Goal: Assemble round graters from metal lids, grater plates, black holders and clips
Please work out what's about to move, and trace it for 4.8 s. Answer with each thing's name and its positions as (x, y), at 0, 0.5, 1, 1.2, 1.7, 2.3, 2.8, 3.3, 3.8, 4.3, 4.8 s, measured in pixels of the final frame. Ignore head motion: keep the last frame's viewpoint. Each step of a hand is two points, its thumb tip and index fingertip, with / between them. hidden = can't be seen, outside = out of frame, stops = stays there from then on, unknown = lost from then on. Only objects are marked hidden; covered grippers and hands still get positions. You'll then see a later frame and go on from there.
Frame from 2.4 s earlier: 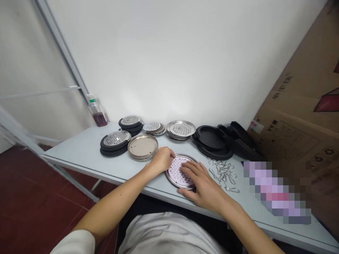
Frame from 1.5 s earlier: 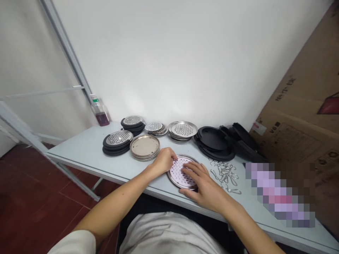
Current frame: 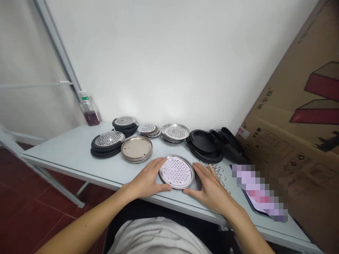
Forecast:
round metal tray with white toothed plate: (176, 171) (176, 172) (176, 172) (176, 172) (176, 172) (176, 172) (176, 172) (176, 186) stops
perforated metal lid: (175, 131) (175, 131) (176, 131) (177, 131) (187, 146) (181, 166) (176, 169) stops
left hand: (171, 190)/(168, 159) (174, 149)/(173, 137) (173, 139)/(176, 140) (175, 136)/(177, 136) (170, 146)/(168, 143) (169, 168)/(167, 153) (169, 189)/(166, 156) (169, 188)/(166, 158) (169, 188)/(168, 160) stops
right hand: (185, 190)/(190, 164) (186, 189)/(191, 165) (185, 188)/(190, 165) (185, 189)/(190, 165) (193, 172)/(211, 149) (191, 182)/(196, 157) (187, 186)/(192, 163) (187, 186)/(190, 164) (186, 187)/(189, 163) stops

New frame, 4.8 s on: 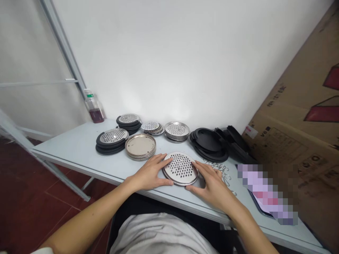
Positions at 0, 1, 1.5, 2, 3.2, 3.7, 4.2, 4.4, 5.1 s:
perforated metal lid: (181, 167) (181, 165) (184, 167) (186, 167) (206, 174) (197, 170) (191, 170) (187, 172) (186, 171)
black round holder: (208, 140) (208, 140) (208, 140) (208, 139) (172, 161) (178, 166) (174, 166) (179, 170) (181, 170)
left hand: (173, 186)/(172, 158) (173, 186)/(171, 157) (186, 156)/(185, 145) (196, 140)/(199, 135) (160, 170)/(163, 163) (170, 180)/(172, 169) (173, 188)/(177, 161) (173, 188)/(177, 163) (172, 187)/(174, 152)
right hand: (189, 185)/(191, 162) (192, 175)/(193, 160) (198, 167)/(197, 160) (200, 167)/(198, 161) (224, 167)/(216, 160) (215, 165)/(208, 161) (193, 189)/(199, 161) (191, 190)/(196, 162) (195, 185)/(198, 159)

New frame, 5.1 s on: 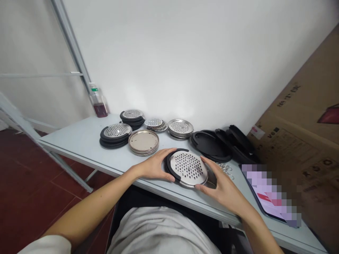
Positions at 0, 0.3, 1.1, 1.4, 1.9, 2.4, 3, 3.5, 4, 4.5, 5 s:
perforated metal lid: (189, 168) (187, 166) (186, 166) (186, 166) (186, 165) (186, 166) (189, 158) hidden hidden hidden hidden
black round holder: (184, 167) (183, 166) (184, 166) (184, 166) (184, 165) (186, 165) (191, 160) (184, 164) (184, 165) (191, 166) (189, 165)
left hand: (174, 183)/(178, 149) (175, 183)/(176, 148) (176, 183)/(178, 151) (175, 184)/(178, 151) (176, 184)/(178, 151) (175, 186)/(180, 155) (175, 166)/(175, 157) (169, 156)/(167, 148) (167, 156)/(168, 153) (182, 162)/(183, 159) (212, 184)/(210, 178)
right hand: (197, 183)/(201, 157) (195, 182)/(199, 156) (195, 181)/(199, 156) (194, 181)/(198, 157) (194, 181)/(197, 157) (193, 185)/(196, 159) (201, 176)/(207, 151) (201, 171)/(198, 157) (220, 169)/(214, 167) (241, 192)/(229, 186) (226, 184)/(221, 184)

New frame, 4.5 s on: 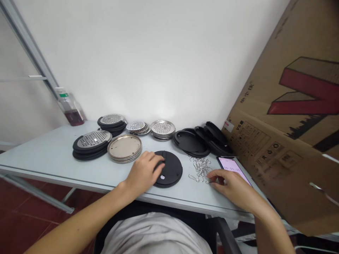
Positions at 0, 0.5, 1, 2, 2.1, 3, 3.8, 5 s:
small metal clip: hidden (194, 177) (194, 172) (167, 151) (168, 151) (167, 151) (170, 155) (171, 152)
left hand: (163, 164)/(164, 161) (193, 181)/(192, 175) (192, 174)/(191, 172) (167, 153)/(166, 153) (167, 154)/(167, 153) (166, 154)/(167, 154) (169, 156)/(167, 158) (168, 156)/(168, 154)
right hand: (218, 183)/(208, 180) (205, 179)/(201, 179) (205, 178)/(204, 181) (202, 175)/(197, 176) (202, 176)/(196, 177) (192, 172)/(193, 173) (172, 159)/(167, 157) (176, 154)/(171, 156)

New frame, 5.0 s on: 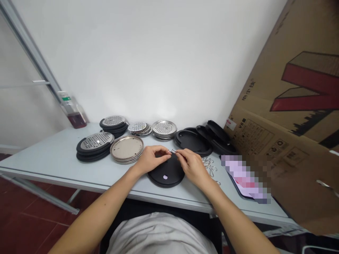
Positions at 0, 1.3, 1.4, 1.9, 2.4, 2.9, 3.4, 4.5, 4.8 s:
left hand: (170, 156)/(170, 155) (171, 157)/(170, 152) (171, 158)/(172, 152) (172, 160)/(175, 155) (172, 160)/(176, 157) (169, 156)/(171, 149) (171, 151)/(172, 148) (163, 150)/(167, 149) (162, 150)/(167, 149)
right hand: (178, 154)/(173, 156) (178, 155)/(173, 158) (177, 156)/(173, 159) (175, 158)/(173, 166) (176, 159)/(175, 169) (177, 155)/(173, 162) (172, 155)/(174, 150) (172, 151)/(166, 150) (172, 152)/(166, 151)

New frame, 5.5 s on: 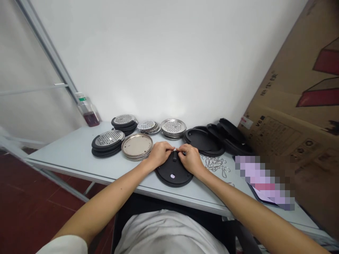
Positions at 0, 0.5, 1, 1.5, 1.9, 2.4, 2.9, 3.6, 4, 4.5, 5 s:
perforated metal lid: hidden hidden hidden hidden hidden hidden hidden (174, 157) (176, 155) (180, 158) (159, 138)
black round holder: (174, 169) (174, 169) (174, 169) (174, 169) (175, 167) (174, 167) (173, 160) (172, 160) (174, 159) (177, 162) (156, 143)
left hand: (171, 150)/(177, 150) (173, 150)/(180, 151) (172, 150)/(179, 150) (179, 160)/(179, 147) (172, 192)/(174, 161) (173, 193)/(174, 161) (170, 176)/(171, 153) (174, 180)/(165, 146) (172, 173)/(168, 155) (171, 175)/(167, 158) (152, 156)/(147, 142)
right hand: (181, 152)/(175, 152) (181, 152)/(178, 155) (183, 153)/(179, 153) (184, 153)/(179, 148) (180, 182)/(181, 154) (181, 187)/(182, 161) (184, 178)/(192, 149) (182, 179)/(184, 155) (186, 170)/(188, 155) (197, 167)/(193, 153) (194, 164)/(195, 152)

